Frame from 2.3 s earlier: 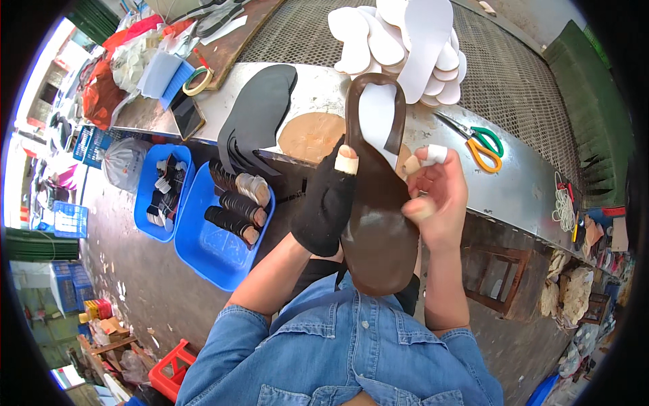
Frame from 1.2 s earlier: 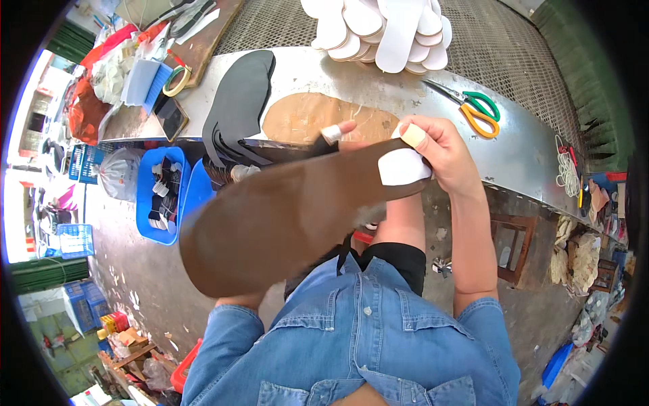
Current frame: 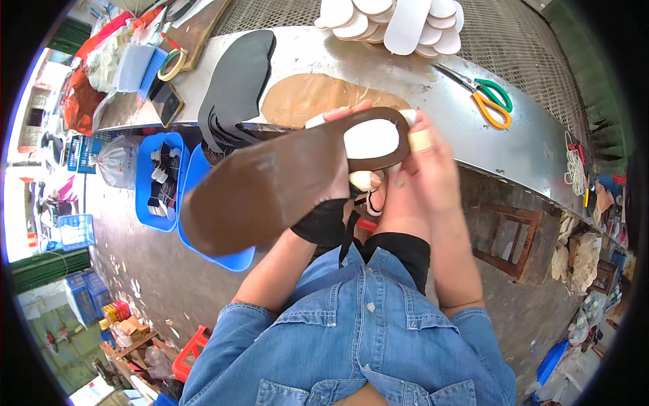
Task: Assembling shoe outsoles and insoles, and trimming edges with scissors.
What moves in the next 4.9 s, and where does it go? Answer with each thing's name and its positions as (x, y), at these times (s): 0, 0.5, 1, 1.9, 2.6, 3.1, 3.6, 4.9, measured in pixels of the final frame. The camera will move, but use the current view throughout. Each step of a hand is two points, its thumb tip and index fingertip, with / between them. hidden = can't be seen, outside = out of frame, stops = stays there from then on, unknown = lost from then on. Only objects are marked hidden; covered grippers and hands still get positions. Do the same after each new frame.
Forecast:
brown leather-covered insole: (299, 175) (267, 177) (271, 201) (275, 213) (267, 196) (267, 190) (355, 181) (374, 163)
scissors with green and yellow handles: (479, 93) (478, 93) (404, 217) (386, 231) (386, 232) (436, 166) (461, 109) (461, 109)
left hand: (350, 142)/(334, 104) (325, 186)/(319, 122) (341, 201)/(323, 159) (330, 207)/(319, 178) (301, 226)/(311, 195) (315, 215)/(328, 175) (353, 197)/(385, 194) (369, 152)/(372, 144)
right hand: (412, 131)/(398, 128) (499, 104)/(497, 87) (411, 242)/(421, 216) (389, 258)/(403, 232) (395, 258)/(406, 228) (440, 185)/(456, 170) (378, 162)/(373, 152) (386, 129)/(409, 120)

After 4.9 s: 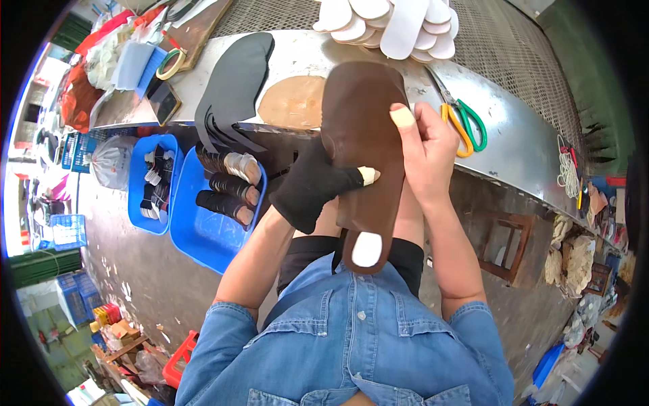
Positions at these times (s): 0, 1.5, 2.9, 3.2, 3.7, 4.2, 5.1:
brown leather-covered insole: (367, 162) (418, 104) (426, 121) (386, 106) (371, 106) (369, 106) (385, 106)
scissors with green and yellow handles: (453, 110) (453, 110) (464, 136) (502, 155) (429, 148) (428, 154) (411, 177)
left hand: (362, 151)/(365, 144) (417, 157)/(398, 154) (393, 155)/(390, 118) (365, 151)/(364, 109) (365, 145)/(361, 111) (363, 149)/(360, 111) (378, 162)/(363, 126)
right hand: (378, 129)/(401, 121) (434, 120)/(414, 106) (469, 138)/(476, 121) (488, 160)/(497, 141) (442, 183)/(458, 150) (435, 189)/(451, 159) (409, 195)/(422, 168)

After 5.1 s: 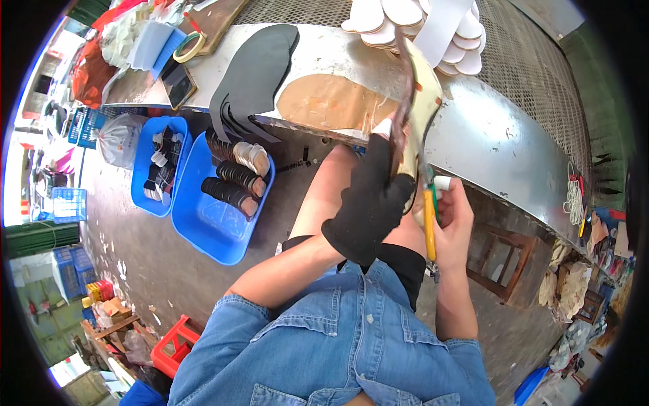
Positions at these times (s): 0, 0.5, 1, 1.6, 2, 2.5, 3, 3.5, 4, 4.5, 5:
brown leather-covered insole: (414, 120) (396, 118) (395, 119) (389, 119) (389, 116) (389, 97) (411, 97) (420, 98) (420, 90) (406, 86) (409, 86)
scissors with green and yellow handles: (429, 193) (437, 171) (442, 173) (429, 178) (419, 186) (449, 174) (484, 125) stops
left hand: (400, 176)/(389, 137) (393, 167)/(388, 132) (389, 170)/(387, 124) (388, 176)/(377, 126) (385, 175)/(371, 134) (382, 174)/(362, 120) (387, 178)/(390, 111) (385, 177)/(395, 111) (383, 171)/(395, 101) (387, 168)/(385, 91) (383, 166)/(389, 95)
right hand: (424, 209)/(440, 185) (440, 202)/(458, 178) (446, 203)/(464, 179) (430, 206)/(452, 182) (413, 215)/(438, 195) (442, 185)/(464, 175) (415, 143)/(405, 130) (405, 139)/(400, 134) (411, 129)/(406, 124) (397, 124)/(396, 128) (398, 132)/(394, 129)

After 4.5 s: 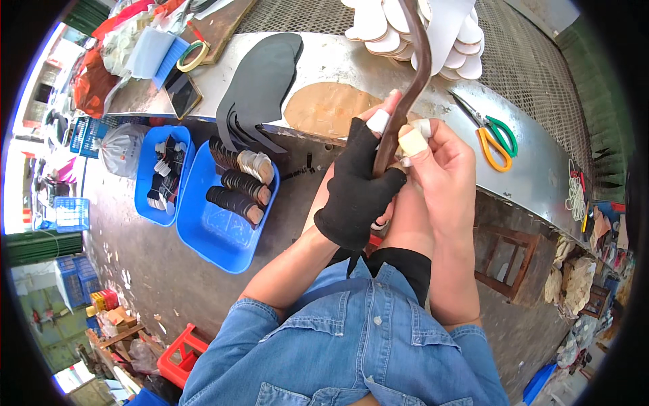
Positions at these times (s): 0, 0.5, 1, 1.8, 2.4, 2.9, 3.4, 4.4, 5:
brown leather-covered insole: (412, 93) (415, 93) (417, 97) (406, 95) (444, 122) (451, 133) (453, 139) (442, 144) (402, 126)
left hand: (395, 173)/(391, 98) (391, 172)/(396, 103) (393, 172)/(389, 102) (387, 183)/(382, 112) (393, 162)/(392, 132) (404, 136)/(412, 144) (435, 175)/(422, 166) (441, 158)/(434, 162) (408, 175)/(412, 149)
right hand: (405, 131)/(404, 135) (407, 139)/(402, 136) (393, 152)/(393, 151) (446, 130)/(440, 123) (439, 128)/(448, 109) (463, 129)/(457, 109) (476, 136)/(466, 113) (463, 137)/(425, 121) (446, 140)/(428, 126)

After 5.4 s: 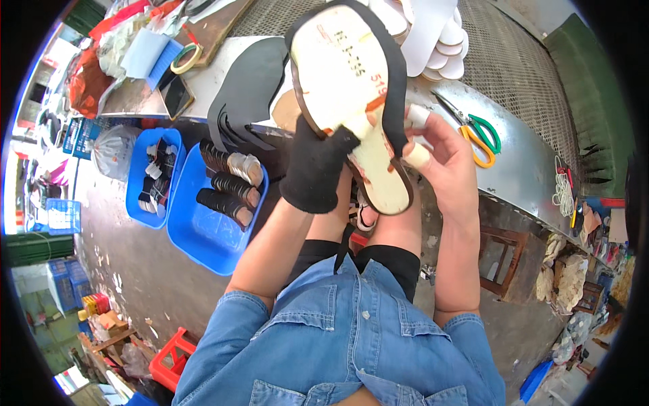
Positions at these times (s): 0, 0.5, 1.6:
brown leather-covered insole: (360, 112) (362, 95) (375, 127)
left hand: (365, 117)/(356, 83) (372, 101)/(362, 83) (375, 120)/(368, 98)
right hand: (401, 140)/(396, 124) (401, 136)/(407, 129) (378, 148)/(388, 153)

